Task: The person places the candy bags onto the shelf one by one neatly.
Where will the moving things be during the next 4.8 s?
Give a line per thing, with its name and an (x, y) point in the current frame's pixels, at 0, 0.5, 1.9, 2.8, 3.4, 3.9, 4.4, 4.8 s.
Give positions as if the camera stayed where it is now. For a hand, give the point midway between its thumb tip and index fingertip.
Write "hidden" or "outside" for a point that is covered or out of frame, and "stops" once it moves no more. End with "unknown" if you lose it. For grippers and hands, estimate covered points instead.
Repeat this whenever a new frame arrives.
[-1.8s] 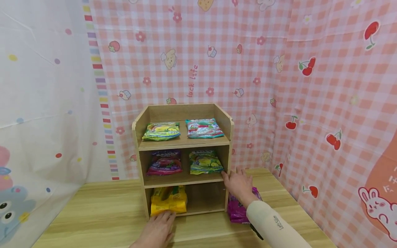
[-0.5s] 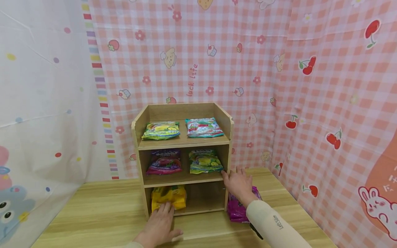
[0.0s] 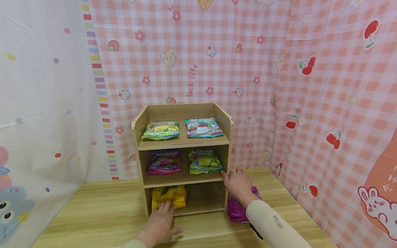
left hand: (179, 213) (178, 213) (143, 174) (146, 181) stops
right hand: (223, 170) (223, 170) (224, 170) (223, 171) (224, 171) (245, 173) (252, 189) (252, 196)

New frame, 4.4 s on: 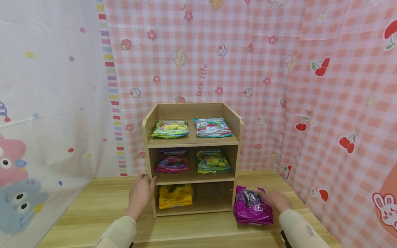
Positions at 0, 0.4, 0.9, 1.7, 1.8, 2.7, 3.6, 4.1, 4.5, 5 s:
purple Lot 100 candy bag: (253, 205) (253, 206) (253, 205) (256, 186) (257, 179) (263, 170) (230, 187) (220, 210) (222, 215) (216, 212)
right hand: (260, 191) (260, 198) (258, 200) (262, 182) (264, 177) (269, 168) (236, 184) (226, 201) (228, 203) (226, 199)

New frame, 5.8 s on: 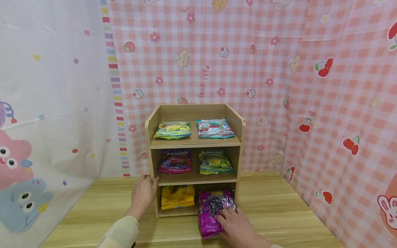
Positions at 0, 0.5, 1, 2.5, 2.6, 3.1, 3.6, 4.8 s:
purple Lot 100 candy bag: (216, 212) (215, 206) (214, 202) (215, 198) (215, 198) (214, 196) stops
right hand: (216, 221) (216, 212) (214, 207) (212, 215) (211, 214) (210, 213) (209, 211) (209, 209)

